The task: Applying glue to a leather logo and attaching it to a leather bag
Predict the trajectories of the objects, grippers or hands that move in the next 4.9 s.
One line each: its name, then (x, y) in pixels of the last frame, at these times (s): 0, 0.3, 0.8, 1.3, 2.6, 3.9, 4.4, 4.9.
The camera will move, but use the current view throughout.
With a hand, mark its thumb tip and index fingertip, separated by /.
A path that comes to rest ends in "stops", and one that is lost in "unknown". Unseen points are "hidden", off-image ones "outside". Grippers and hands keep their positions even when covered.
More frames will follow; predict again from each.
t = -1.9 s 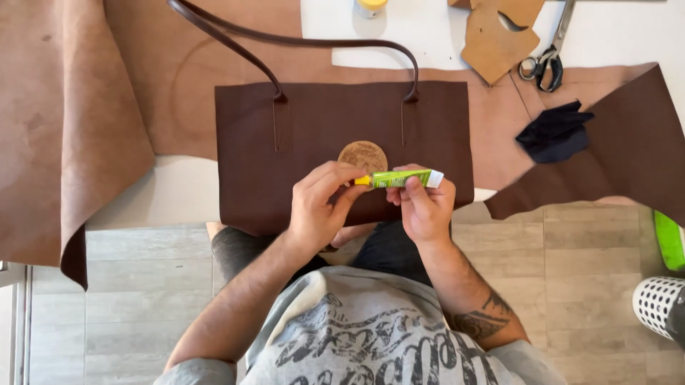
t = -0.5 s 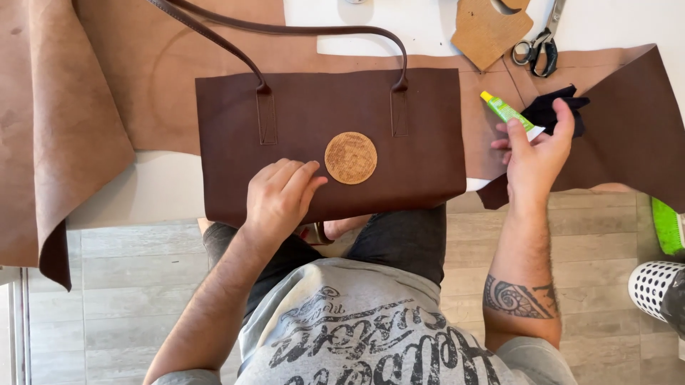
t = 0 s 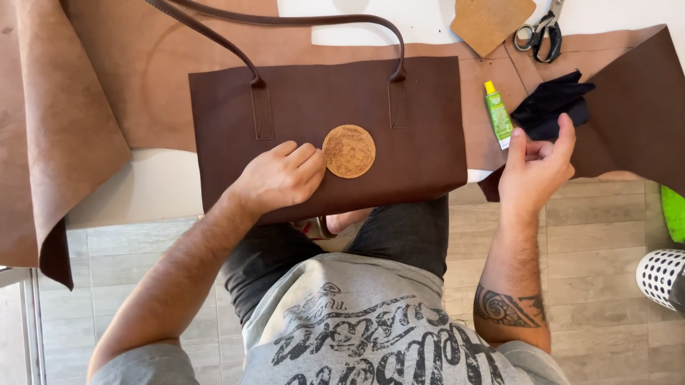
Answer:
round tan leather logo patch: (349, 151) (354, 151) (359, 147) (383, 142) (374, 123) (351, 193) (344, 153) (338, 137)
left hand: (316, 159)/(307, 177) (324, 160)/(310, 178) (333, 154)/(319, 171) (350, 128)/(338, 138) (317, 146)/(315, 157) (320, 200)/(313, 201) (312, 166)/(310, 166) (308, 141)/(307, 139)
right hand: (520, 131)/(562, 116) (516, 136)/(555, 119) (515, 135)/(548, 121) (517, 137)/(544, 126) (406, 137)/(405, 135) (381, 194)/(388, 202) (378, 150)/(379, 160) (370, 137)/(369, 143)

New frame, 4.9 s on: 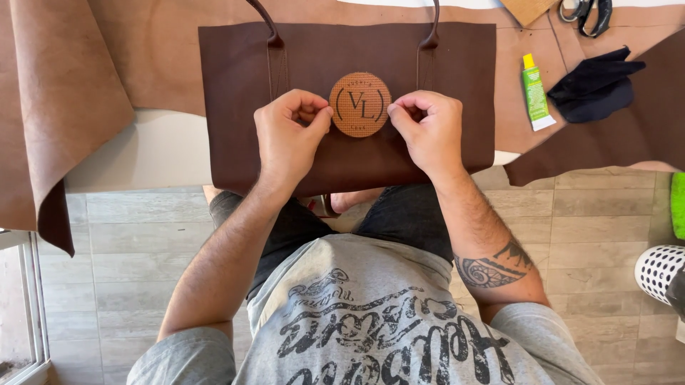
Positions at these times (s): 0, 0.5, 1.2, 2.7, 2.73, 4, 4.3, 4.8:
left hand: (326, 108)/(325, 105) (324, 110)/(321, 110) (325, 112)/(323, 111) (326, 113)/(324, 112) (326, 113)/(324, 112) (327, 113)/(323, 112) (326, 111)/(321, 109) (200, 106)/(198, 97)
right hand: (393, 107)/(391, 114) (388, 107)/(387, 114) (388, 108)/(388, 115) (388, 108)/(389, 115) (388, 108)/(389, 115) (386, 109)/(390, 115) (459, 96)/(447, 105) (489, 152)/(482, 150)

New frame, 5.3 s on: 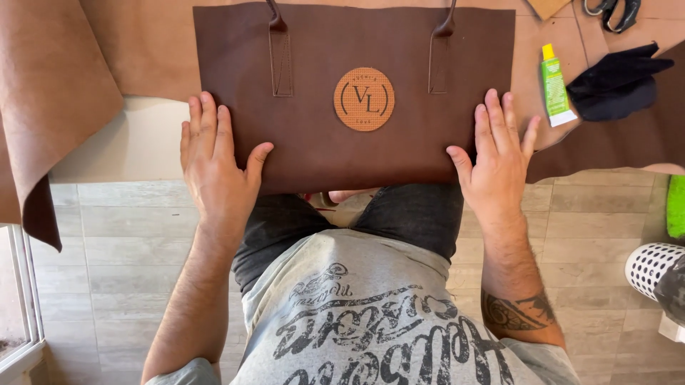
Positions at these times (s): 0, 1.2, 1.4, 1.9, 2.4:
left hand: (273, 139)/(224, 109) (346, 129)/(331, 84) (346, 128)/(330, 85) (349, 126)/(332, 81) (359, 119)/(349, 100)
right hand: (446, 148)/(479, 108) (386, 123)/(393, 100) (385, 122)/(393, 99) (387, 124)/(394, 102) (384, 124)/(389, 100)

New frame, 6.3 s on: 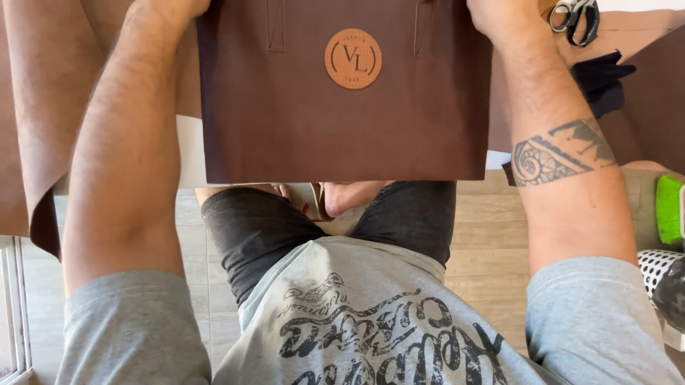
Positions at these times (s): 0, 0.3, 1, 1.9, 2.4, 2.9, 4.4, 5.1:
left hand: (223, 21)/(213, 10) (215, 38)/(198, 9) (328, 84)/(325, 43) (336, 86)/(331, 52) (337, 85)/(334, 45) (377, 86)/(373, 30) (412, 85)/(405, 15) (351, 114)/(330, 36)

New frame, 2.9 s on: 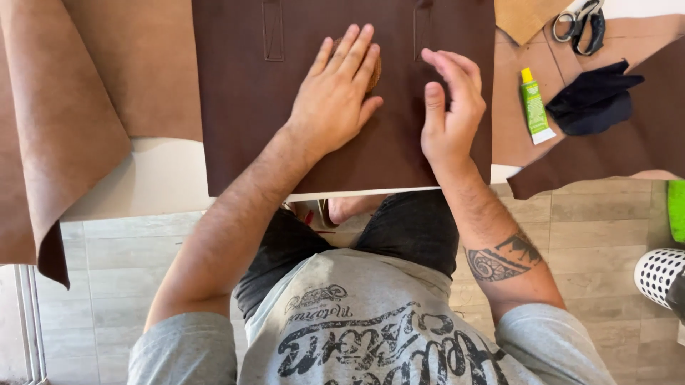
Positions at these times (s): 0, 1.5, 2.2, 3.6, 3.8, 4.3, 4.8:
left hand: (380, 98)/(375, 41) (417, 97)/(407, 25) (354, 128)/(331, 49) (349, 144)/(334, 64) (351, 146)/(336, 63) (356, 152)/(350, 78) (394, 135)/(381, 56)
right hand: (434, 79)/(427, 52) (433, 66)/(423, 61) (428, 80)/(414, 59) (363, 116)/(374, 67) (361, 116)/(373, 68) (357, 121)/(374, 63) (439, 66)/(433, 57)

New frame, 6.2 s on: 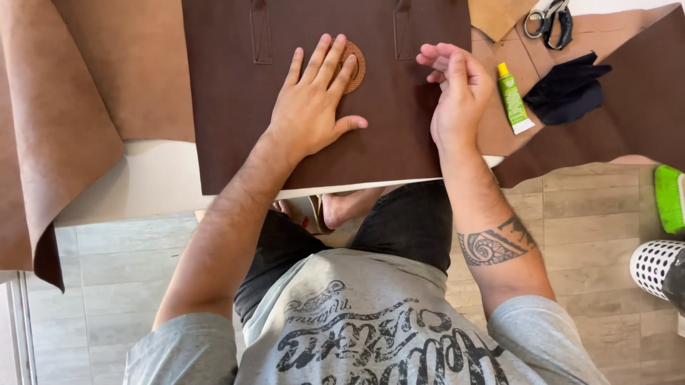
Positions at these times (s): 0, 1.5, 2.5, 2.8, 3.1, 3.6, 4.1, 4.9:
left hand: (367, 119)/(347, 52) (330, 90)/(321, 54) (341, 101)/(325, 51) (372, 109)/(357, 50) (403, 149)/(383, 75) (383, 128)/(355, 53) (297, 179)/(244, 119) (241, 202)/(184, 169)
right hand: (459, 54)/(438, 51) (344, 108)/(348, 56) (348, 102)/(354, 51) (424, 41)/(408, 35) (415, 41)/(406, 35) (414, 41)/(408, 35) (313, 127)/(326, 53) (414, 171)/(437, 118)

